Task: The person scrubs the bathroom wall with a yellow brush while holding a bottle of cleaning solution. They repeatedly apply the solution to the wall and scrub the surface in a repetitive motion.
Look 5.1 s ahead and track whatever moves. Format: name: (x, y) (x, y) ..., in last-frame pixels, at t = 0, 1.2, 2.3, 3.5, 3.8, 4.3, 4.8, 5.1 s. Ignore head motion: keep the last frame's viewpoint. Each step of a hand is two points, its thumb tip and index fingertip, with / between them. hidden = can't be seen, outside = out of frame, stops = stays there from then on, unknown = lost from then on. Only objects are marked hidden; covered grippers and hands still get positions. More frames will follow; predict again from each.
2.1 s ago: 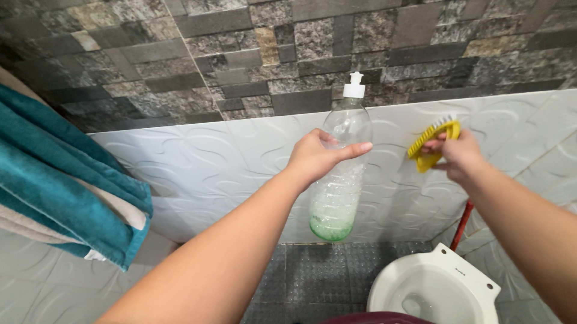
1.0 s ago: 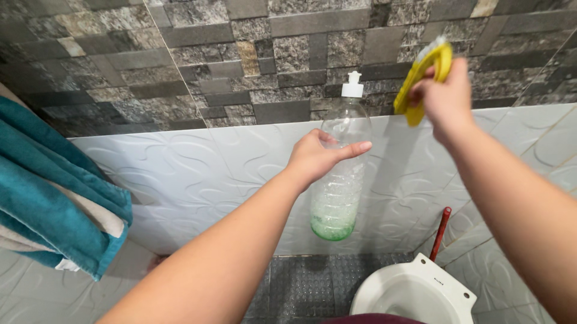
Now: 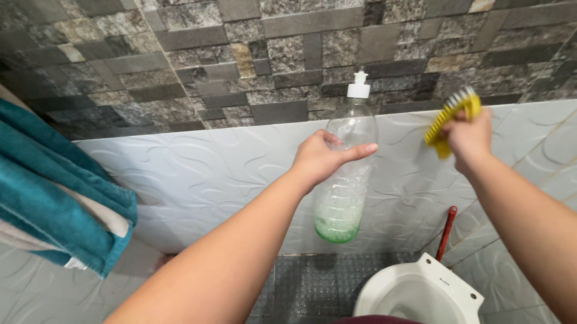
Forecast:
yellow scrub brush: (451, 121) (487, 125) (533, 121) (348, 94) (262, 94) (275, 66) (237, 97) (161, 57)
clear bottle of green cleaning solution: (345, 167) (366, 170) (374, 168) (256, 181) (220, 181) (157, 182) (117, 194) (98, 196)
left hand: (370, 151)/(335, 145) (393, 155)/(357, 148) (400, 157)/(362, 147) (268, 170)/(250, 158) unknown
right hand: (451, 124)/(463, 112) (501, 120)/(502, 114) (547, 114)/(544, 109) (341, 100)/(355, 83) (260, 112)/(267, 94) (274, 77)/(280, 54) (241, 110)/(244, 92) (176, 81)/(171, 55)

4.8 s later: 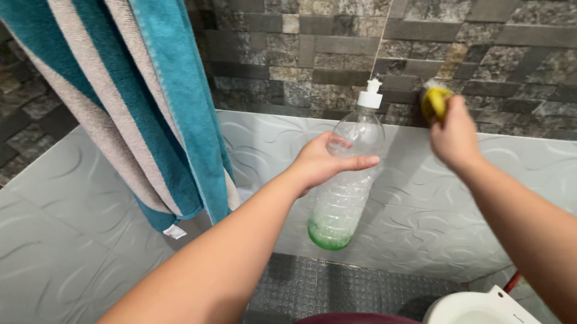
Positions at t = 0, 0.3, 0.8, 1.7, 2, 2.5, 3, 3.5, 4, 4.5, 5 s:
yellow scrub brush: (436, 103) (389, 56) (384, 118) (327, 90) (324, 69) (329, 104) (348, 112) (334, 120) (316, 150) (303, 153) (360, 108)
clear bottle of green cleaning solution: (346, 173) (326, 172) (321, 176) (281, 154) (280, 165) (317, 149) (342, 157) (349, 154) (350, 170) (379, 138) (412, 162)
left hand: (371, 163)/(346, 146) (349, 162)/(326, 146) (352, 117)/(347, 145) (287, 86)/(308, 116) (287, 118)/(297, 135) (320, 115)/(323, 119) (342, 121)/(353, 123) (344, 117)/(354, 131) (336, 119)/(339, 129) (310, 140)/(293, 141) (371, 118)/(361, 127)
right hand: (436, 116)/(447, 100) (393, 80)/(401, 56) (385, 139)/(384, 121) (326, 113)/(327, 92) (328, 95)/(327, 77) (327, 141)/(322, 124) (357, 152)/(350, 142) (365, 128)/(360, 122) (341, 104)/(337, 115) (348, 80)/(338, 109) (415, 93)/(398, 114)

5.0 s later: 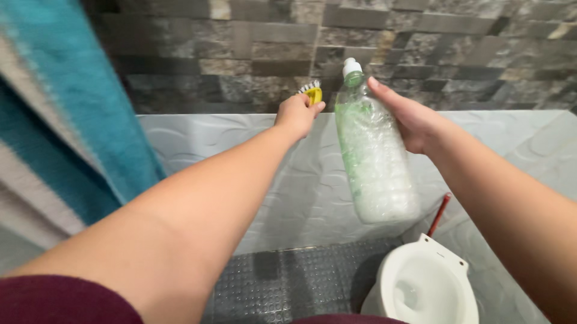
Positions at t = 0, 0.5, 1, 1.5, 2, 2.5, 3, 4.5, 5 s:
yellow scrub brush: (310, 97) (289, 90) (295, 135) (326, 83) (295, 119) (310, 123) (289, 165) (292, 78) (257, 149)
clear bottle of green cleaning solution: (372, 148) (373, 162) (389, 163) (397, 154) (406, 158) (381, 151) (375, 161) (341, 143) (338, 149)
left hand: (322, 106)/(312, 116) (298, 95)/(291, 100) (303, 136)/(294, 137) (329, 66)/(333, 79) (300, 108)/(303, 119) (320, 117)/(320, 126) (306, 173)/(300, 175) (292, 60)/(302, 75) (267, 138)/(271, 148)
right hand: (372, 81)/(353, 102) (371, 141)/(371, 124) (393, 159)/(396, 129) (402, 154)/(402, 121) (413, 159)/(409, 125) (386, 152)/(387, 118) (375, 163)/(383, 135) (343, 148)/(352, 114) (342, 154)/(350, 120)

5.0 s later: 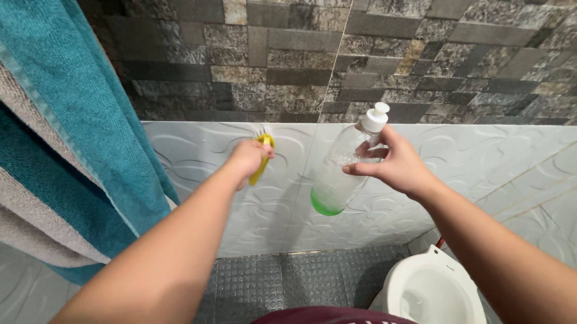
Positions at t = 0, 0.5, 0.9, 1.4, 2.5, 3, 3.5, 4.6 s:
yellow scrub brush: (261, 157) (313, 122) (284, 136) (346, 128) (380, 130) (370, 120) (372, 161) (354, 166)
clear bottle of green cleaning solution: (346, 164) (357, 162) (380, 168) (400, 171) (450, 181) (439, 173) (483, 192) (481, 186)
left hand: (271, 145)/(275, 155) (322, 111)/(325, 122) (292, 127)/(295, 135) (361, 120)/(355, 131) (396, 136)/(383, 136) (391, 112)/(379, 120) (390, 161)/(378, 163) (371, 174)/(360, 175)
right hand: (350, 170)/(360, 132) (360, 169)/(373, 130) (382, 173)/(395, 135) (402, 177)/(417, 141) (452, 187)/(472, 155) (443, 179)/(461, 145) (486, 198)/(507, 166) (485, 192)/(503, 160)

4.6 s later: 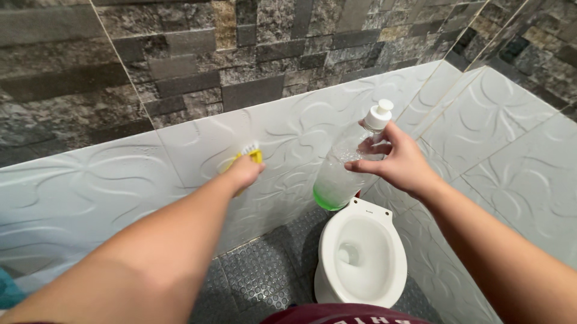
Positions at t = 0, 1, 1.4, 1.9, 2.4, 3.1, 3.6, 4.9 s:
yellow scrub brush: (245, 162) (257, 162) (310, 120) (269, 142) (288, 139) (242, 161) (311, 126) (205, 100)
clear bottle of green cleaning solution: (349, 160) (356, 157) (365, 148) (370, 145) (389, 142) (361, 142) (400, 149) (306, 154)
left hand: (264, 166)/(256, 169) (277, 161)/(268, 167) (330, 127)/(317, 121) (286, 154)/(282, 148) (303, 148)/(302, 145) (258, 175)/(255, 166) (328, 141)/(323, 130) (228, 120)/(218, 112)
right hand: (352, 167)/(362, 126) (358, 163)/(368, 123) (367, 156)/(379, 117) (373, 150)/(383, 113) (392, 149)/(403, 113) (365, 149)/(372, 111) (401, 155)/(413, 120) (308, 161)/(316, 116)

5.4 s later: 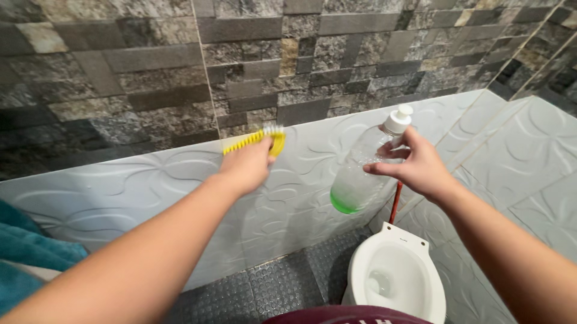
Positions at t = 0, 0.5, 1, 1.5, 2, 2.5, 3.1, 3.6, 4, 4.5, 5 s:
yellow scrub brush: (255, 144) (284, 123) (315, 98) (309, 143) (354, 99) (328, 116) (302, 43) outside outside outside outside
clear bottle of green cleaning solution: (367, 164) (363, 162) (385, 161) (412, 168) (426, 163) (428, 156) (369, 139) (360, 132) (378, 126) (381, 126) (365, 126)
left hand: (272, 160)/(266, 152) (300, 140)/(293, 129) (327, 118)/(318, 106) (323, 156)/(319, 142) (366, 117)/(358, 104) (343, 130)/(334, 119) (316, 68)/(305, 48) (294, 8)/outside outside outside outside
right hand: (370, 170)/(380, 131) (365, 168)/(377, 130) (389, 165)/(406, 129) (415, 171)/(431, 138) (430, 168)/(447, 131) (432, 158)/(447, 125) (373, 142)/(388, 103) (362, 132)/(384, 93) (381, 125)/(406, 88) (384, 122)/(408, 85) (369, 123)/(393, 88)

